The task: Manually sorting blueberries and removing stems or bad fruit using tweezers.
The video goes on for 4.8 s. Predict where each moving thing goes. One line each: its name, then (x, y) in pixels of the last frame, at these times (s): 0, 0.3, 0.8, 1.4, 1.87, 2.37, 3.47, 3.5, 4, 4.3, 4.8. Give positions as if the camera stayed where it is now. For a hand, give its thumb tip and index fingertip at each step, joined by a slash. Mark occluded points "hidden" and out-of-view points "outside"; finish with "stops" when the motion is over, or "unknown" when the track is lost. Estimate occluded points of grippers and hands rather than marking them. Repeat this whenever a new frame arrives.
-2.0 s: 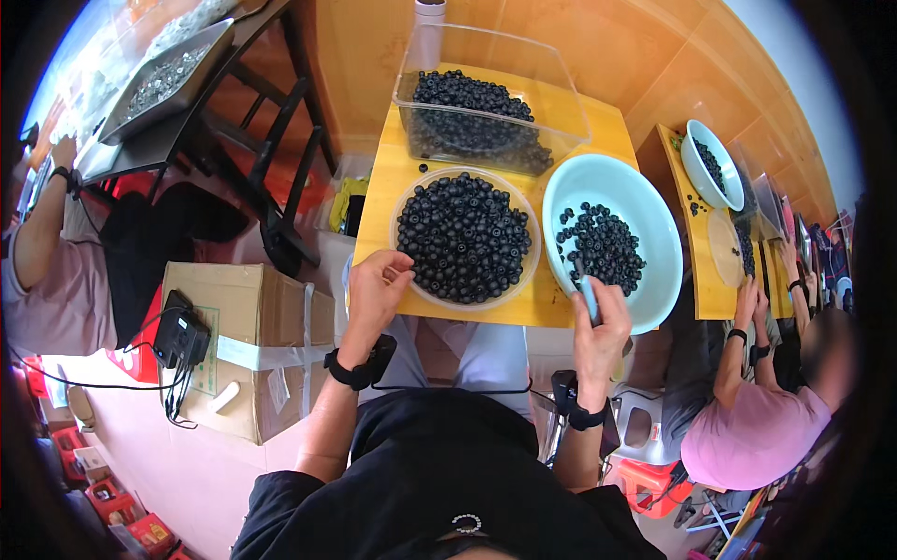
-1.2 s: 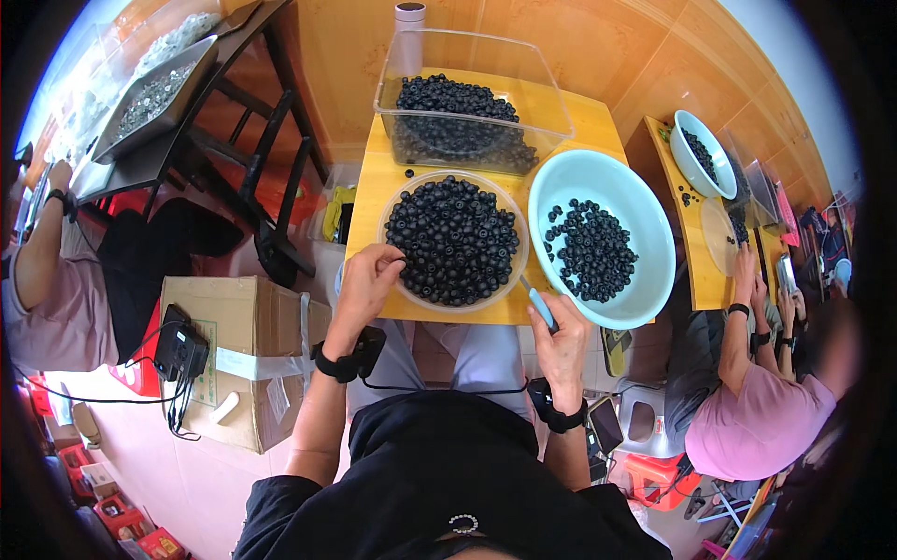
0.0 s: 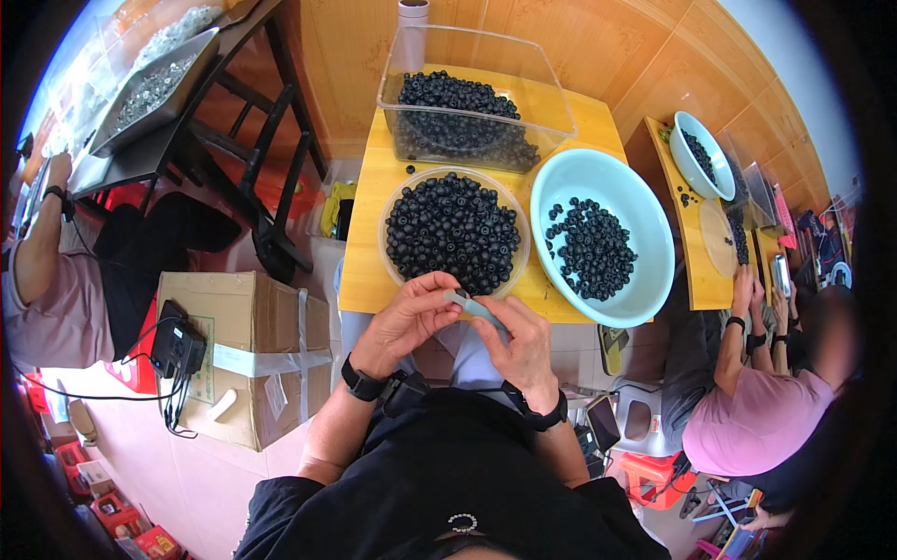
light blue tweezers: (478, 311) (477, 309) (510, 289) (474, 306) (483, 311) (527, 306) (549, 311) (548, 311) (539, 311) (536, 313) (505, 309)
blueberry: (461, 294) (460, 293) (450, 313) (455, 316) (460, 330) (510, 303) hidden hidden hidden hidden hidden
left hand: (444, 290)/(452, 282) (443, 290)/(451, 281) (437, 308)/(443, 299) (448, 315)/(447, 300) (450, 322)/(450, 310) (447, 305)/(448, 294) (476, 285)/(471, 272) (475, 285)/(470, 272) (472, 275)/(472, 267) (451, 265)/(460, 262) (450, 275)/(458, 260)
right hand: (475, 321)/(481, 302) (476, 319)/(481, 301) (507, 295)/(511, 285) (455, 323)/(455, 309) (464, 328)/(459, 322) (509, 313)/(512, 297) (540, 311)/(545, 299) (539, 312)/(544, 299) (529, 312)/(533, 303) (527, 313)/(531, 304) (500, 314)/(503, 301)

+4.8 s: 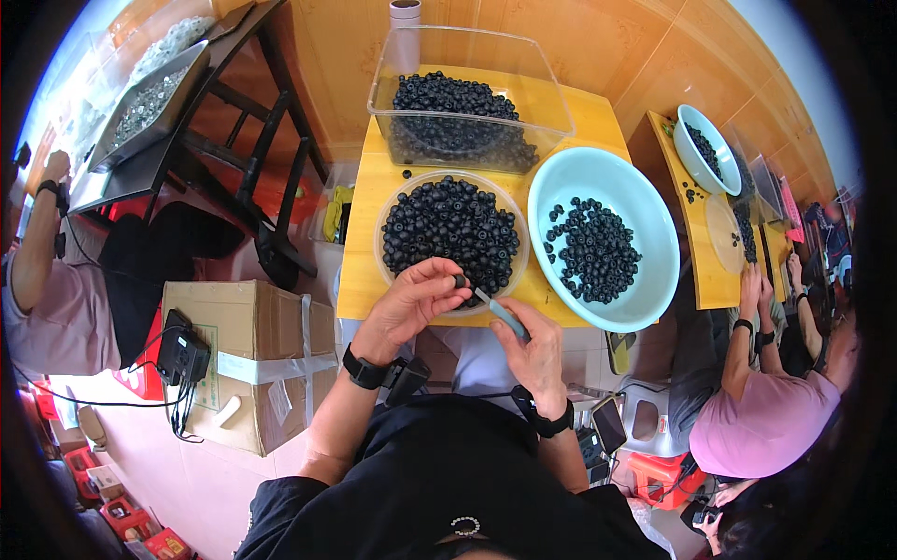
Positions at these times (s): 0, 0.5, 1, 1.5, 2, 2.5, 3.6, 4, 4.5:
light blue tweezers: (503, 315) (482, 309) (507, 294) (482, 313) (495, 325) (596, 287) (476, 316) (474, 316) (498, 305)
blueberry: (461, 281) (462, 291) (451, 320) (464, 317) (477, 333) (573, 286) hidden hidden hidden
left hand: (445, 281)/(454, 266) (445, 290)/(454, 279) (437, 313)/(446, 305) (452, 315)/(453, 304) (467, 330)/(471, 319) (416, 270)/(408, 261) (438, 294)/(450, 281) (437, 300)/(443, 292) (442, 309)/(446, 299)
right hand: (497, 320)/(500, 307) (482, 317)/(486, 300) (505, 298)/(509, 286) (464, 327)/(468, 306) (469, 345)/(472, 328) (582, 291)/(592, 275) (477, 327)/(479, 308) (476, 325)/(477, 308) (498, 310)/(500, 297)

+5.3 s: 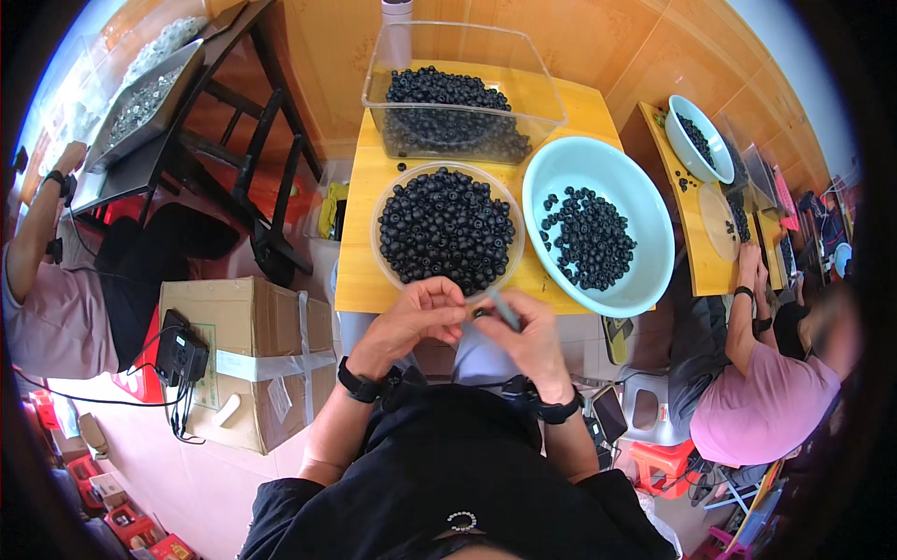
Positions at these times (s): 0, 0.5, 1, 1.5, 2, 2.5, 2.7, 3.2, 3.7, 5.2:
light blue tweezers: (503, 309) (583, 286) (557, 302) (525, 304) (505, 307) (484, 310) (485, 309) (510, 290) (484, 311) (556, 299)
blueberry: (479, 312) (572, 279) hidden hidden hidden hidden hidden hidden hidden hidden
blueberry: hidden hidden hidden (478, 281) (469, 291) (466, 293) (465, 293) (454, 308) (461, 327) hidden
left hand: (462, 315)/(460, 303) (458, 279)/(458, 269) (472, 274)/(475, 262) (468, 281)/(472, 269) (454, 291)/(461, 278) (452, 293)/(456, 283) (452, 294)/(455, 286) (443, 306)/(444, 297) (453, 324)/(452, 309) (432, 256)/(437, 245)
right hand: (473, 328)/(474, 314) (570, 289)/(581, 273) (546, 301)/(551, 289) (521, 309)/(523, 293) unknown

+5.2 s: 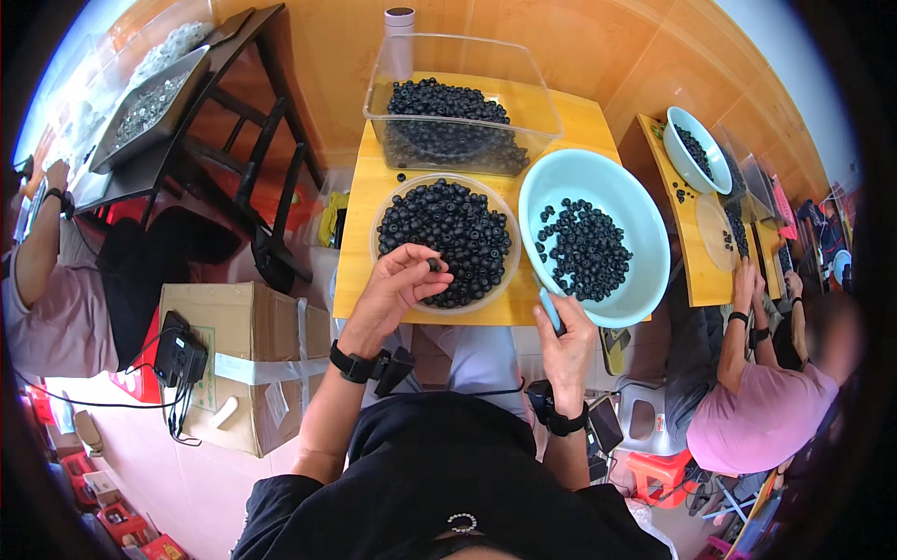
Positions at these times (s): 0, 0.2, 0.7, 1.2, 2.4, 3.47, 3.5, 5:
light blue tweezers: (549, 309) (528, 312) (470, 316) (470, 314) (467, 318) (470, 321) (481, 319) (519, 314)
blueberry: (435, 265) (429, 271) (448, 294) (447, 296) (442, 300) hidden hidden hidden
left hand: (429, 265)/(433, 255) (416, 267)/(431, 257) (434, 293)/(443, 280) (434, 295)/(439, 285) (429, 301)/(433, 293) (450, 316)/(452, 301) (451, 315)/(452, 301) (424, 280)/(428, 267)
right hand: (539, 309)/(543, 297) (517, 316)/(521, 302) (469, 327)/(473, 308) (468, 324)/(473, 307) (463, 328)/(466, 311) (468, 327)/(470, 306) (473, 325)/(475, 304) (509, 316)/(512, 301)

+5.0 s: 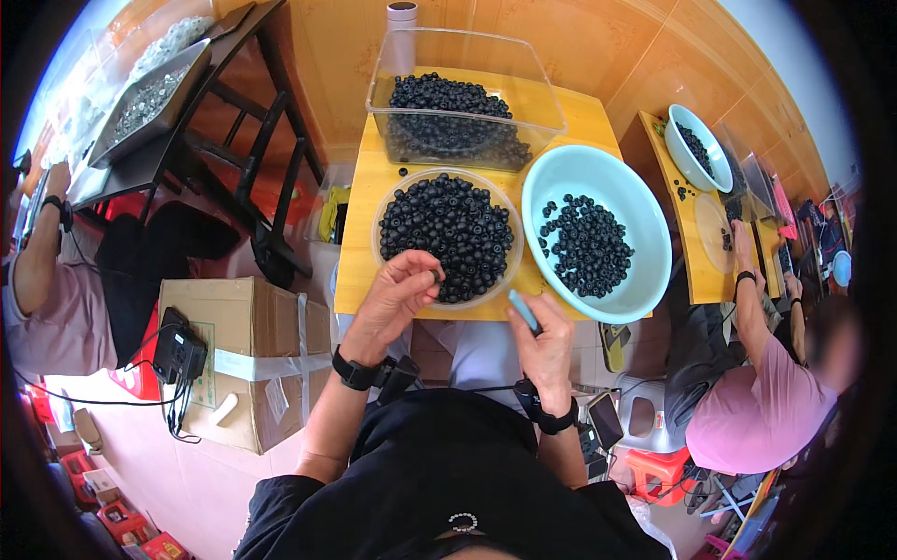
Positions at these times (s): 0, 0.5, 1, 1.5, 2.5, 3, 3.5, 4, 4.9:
light blue tweezers: (523, 309) (475, 311) (475, 311) (478, 295) (469, 311) (480, 305) (462, 319) (633, 276) (561, 310)
blueberry: (435, 277) (455, 292) (456, 295) (447, 304) (446, 295) (448, 301) (450, 325) (617, 271) hidden
left hand: (427, 275)/(431, 262) (440, 292)/(449, 277) (441, 293)/(448, 283) (435, 299)/(439, 290) (430, 296)/(435, 284) (433, 299)/(437, 283) (439, 320)/(446, 299) (427, 280)/(427, 273) (487, 291)/(493, 283)
right hand: (513, 311)/(516, 296) (472, 321)/(477, 303) (471, 320)/(477, 303) (476, 308)/(479, 294) (466, 322)/(472, 302) (469, 317)/(472, 295) (445, 335)/(445, 316) (615, 272)/(630, 253) (550, 312)/(553, 299)

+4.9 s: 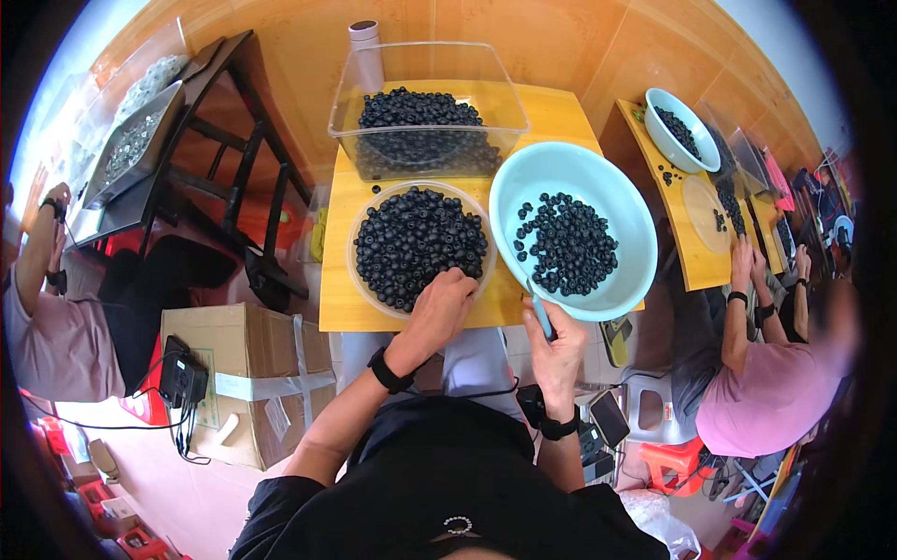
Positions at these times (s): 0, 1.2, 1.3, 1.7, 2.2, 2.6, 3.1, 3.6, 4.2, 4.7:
light blue tweezers: (541, 312) (480, 325) (477, 326) (455, 321) (450, 321) (448, 319) (443, 312) (453, 315) (480, 321) (558, 291)
blueberry: hidden (415, 293) (416, 291) (425, 301) (425, 306) (424, 306) (413, 311) (424, 322) (459, 325) (545, 281)
left hand: (467, 298)/(472, 290) (408, 299)/(415, 278) (407, 297)/(413, 276) (415, 306)/(424, 284) (414, 308)/(421, 296) (413, 307)/(417, 298) (401, 312)/(404, 303) (412, 322)/(413, 309) (431, 329)/(431, 321) (428, 284)/(426, 270)
right hand: (529, 315)/(531, 301) (473, 330)/(472, 318) (469, 331)/(470, 317) (453, 332)/(453, 315) (449, 330)/(453, 314) (445, 330)/(450, 314) (442, 323)/(446, 309) (435, 329)/(435, 311) (456, 337)/(456, 317) (541, 294)/(547, 278)

